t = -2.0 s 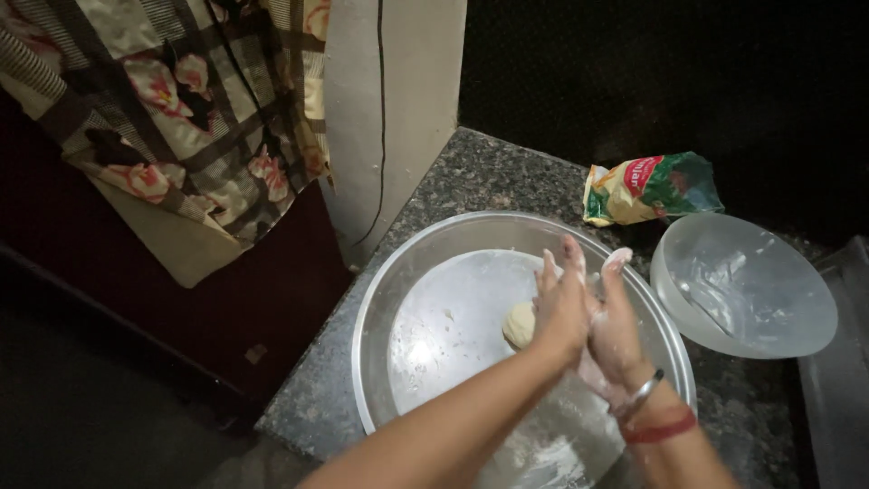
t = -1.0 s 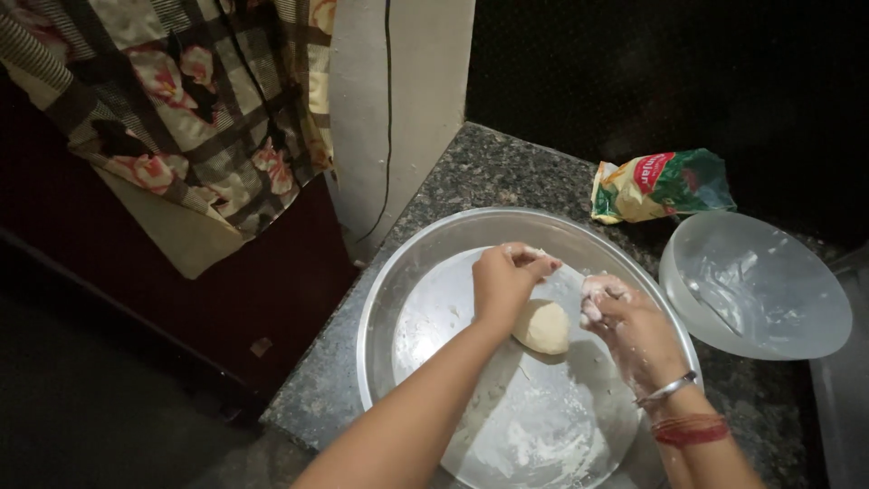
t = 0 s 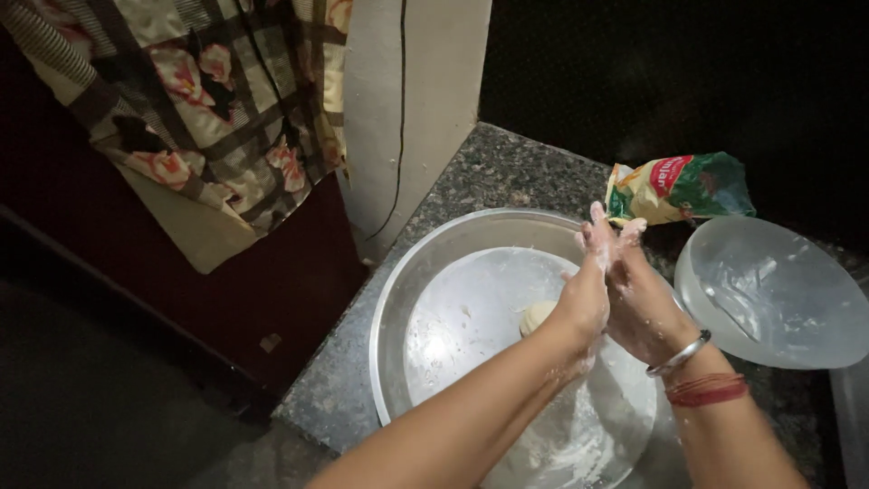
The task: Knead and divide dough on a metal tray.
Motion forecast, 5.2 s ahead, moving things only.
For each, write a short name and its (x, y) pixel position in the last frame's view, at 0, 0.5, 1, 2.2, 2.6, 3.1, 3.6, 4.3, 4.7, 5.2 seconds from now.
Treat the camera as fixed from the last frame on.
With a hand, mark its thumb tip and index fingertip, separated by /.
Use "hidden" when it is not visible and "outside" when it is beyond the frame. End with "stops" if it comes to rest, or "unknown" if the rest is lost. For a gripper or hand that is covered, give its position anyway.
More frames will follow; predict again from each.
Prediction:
left hand: (594, 234)/(623, 241) (564, 202)/(580, 232) (567, 242)/(590, 261) (591, 266)/(583, 251) (583, 247)/(585, 274) (586, 237)/(595, 267) (604, 280)/(587, 276) (538, 242)/(561, 256) (543, 230)/(570, 229) (592, 228)/(599, 260)
right hand: (629, 228)/(595, 209) (644, 258)/(572, 242) (610, 265)/(568, 272) (683, 246)/(612, 239) (649, 271)/(596, 244) (670, 267)/(600, 245) (686, 258)/(606, 236) (609, 279)/(571, 246) (602, 295)/(565, 278) (774, 262)/(605, 207)

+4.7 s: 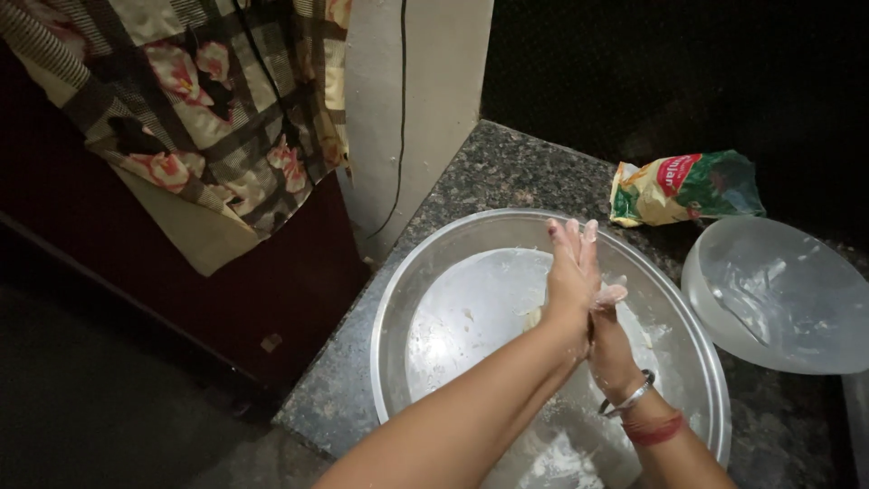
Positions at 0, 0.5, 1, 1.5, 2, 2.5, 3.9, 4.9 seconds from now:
left hand: (550, 228)/(577, 226) (600, 226)/(607, 259) (585, 291)/(593, 283) (556, 286)/(578, 270) (572, 271)/(602, 272) (551, 216)/(577, 228) (614, 239)/(605, 217) (584, 279)/(598, 258)
right hand: (610, 294)/(571, 276) (793, 262)/(614, 205) (615, 265)/(607, 254) (602, 294)/(602, 294) (607, 251)/(583, 237) (619, 254)/(604, 246) (600, 300)/(590, 288) (635, 303)/(627, 278)

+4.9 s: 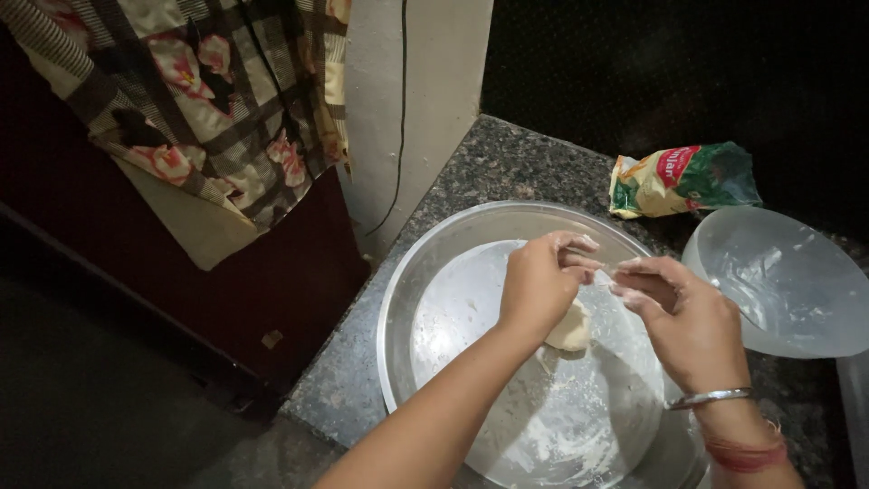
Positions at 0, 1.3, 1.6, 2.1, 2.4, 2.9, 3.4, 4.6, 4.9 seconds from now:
pale dough ball: (569, 327) (569, 327) (569, 327) (569, 327) (569, 327) (569, 327) (556, 332) (590, 320) (561, 348)
left hand: (581, 272)/(595, 250) (676, 298)/(660, 311) (684, 316)/(672, 343) (729, 395)/(713, 371) (626, 292)/(638, 296) (572, 259)/(601, 289) (535, 280)/(530, 290) (500, 263)/(518, 279) (495, 263)/(517, 278)
right hand: (632, 295)/(624, 270) (733, 172)/(658, 150) (744, 149)/(676, 138) (658, 150)/(644, 156) (627, 234)/(634, 219) (612, 305)/(605, 291) (555, 357)/(553, 304) (575, 302)/(593, 274) (518, 377)/(510, 353)

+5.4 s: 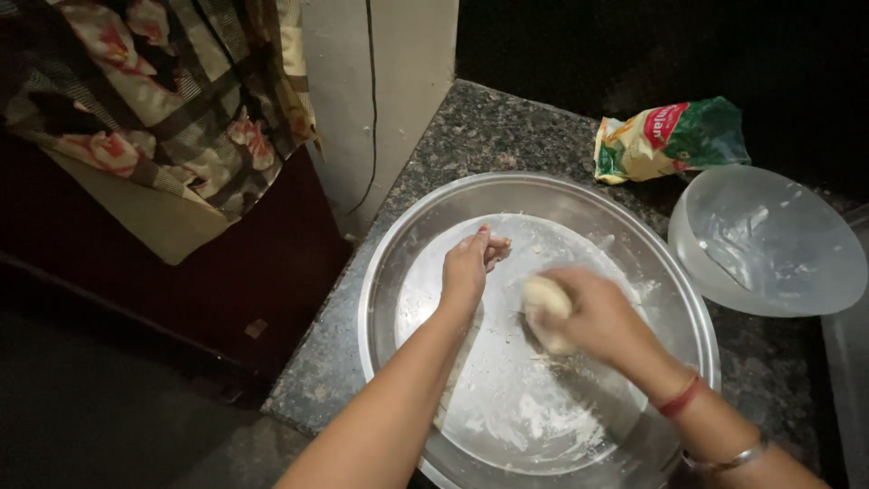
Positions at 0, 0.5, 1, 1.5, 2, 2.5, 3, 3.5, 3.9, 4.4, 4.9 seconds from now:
pale dough ball: (550, 312) (549, 259) (549, 259) (549, 259) (549, 259) (549, 259) (549, 259) (549, 259) (549, 259) (543, 263) (511, 318)
left hand: (483, 228)/(503, 243) (482, 225)/(504, 240) (483, 226)/(505, 241) (485, 226)/(506, 240) (485, 227)/(507, 243) (487, 226)/(507, 241) (486, 227)/(505, 241) (489, 226)/(507, 241) (485, 225)/(507, 242) (467, 220)/(500, 239) (469, 220)/(501, 238)
right hand: (537, 316)/(538, 281) (535, 344)/(585, 290) (602, 327)/(604, 296) (556, 389)/(532, 350) (521, 386)/(502, 352) (506, 389)/(494, 345) (583, 359)/(565, 323) (582, 405)/(572, 385) (547, 437)/(547, 427) (533, 275)/(542, 245) (493, 334)/(501, 267)

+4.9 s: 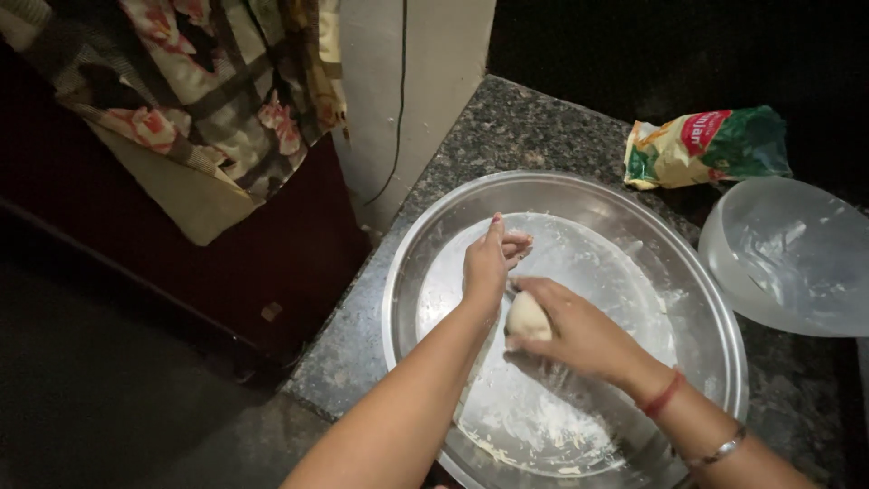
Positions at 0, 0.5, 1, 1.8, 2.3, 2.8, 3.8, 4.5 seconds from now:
pale dough ball: (531, 321) (576, 256) (564, 264) (528, 319) (528, 280) (569, 280) stops
left hand: (494, 218)/(524, 238) (481, 214)/(516, 231) (476, 201)/(499, 209) (484, 208)/(504, 227) (491, 206)/(513, 225) (586, 292)/(554, 233) (579, 317)/(539, 235) (584, 321)/(542, 242)
right hand: (512, 335)/(525, 268) (530, 273)/(537, 243) (483, 333)/(493, 273) (521, 346)/(507, 297) (518, 277)/(529, 234) (581, 281)/(585, 249) (561, 283)/(586, 243) (567, 274)/(560, 255)

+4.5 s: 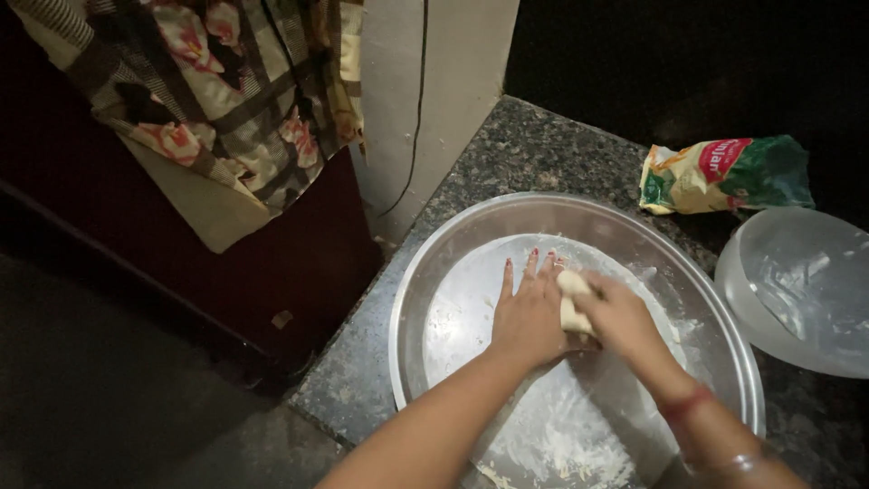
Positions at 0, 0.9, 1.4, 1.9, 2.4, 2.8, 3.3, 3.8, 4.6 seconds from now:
pale dough ball: (574, 303) (552, 300) (583, 335) (570, 322) (580, 302) (570, 340) (585, 296) (557, 341) (565, 321)
left hand: (595, 347)/(554, 266) (530, 231)/(565, 252) (583, 281)/(588, 273) (562, 265)/(568, 258) (569, 265)/(584, 266) (564, 264)/(579, 268) (548, 254)/(571, 254) (555, 261)/(584, 263) (556, 260)/(587, 266)
right hand: (578, 299)/(572, 279) (602, 271)/(573, 268) (588, 336)/(609, 314) (587, 297)/(579, 274) (590, 284)/(589, 266) (554, 351)/(572, 327) (595, 282)/(589, 260) (554, 364)/(551, 322) (572, 333)/(566, 293)

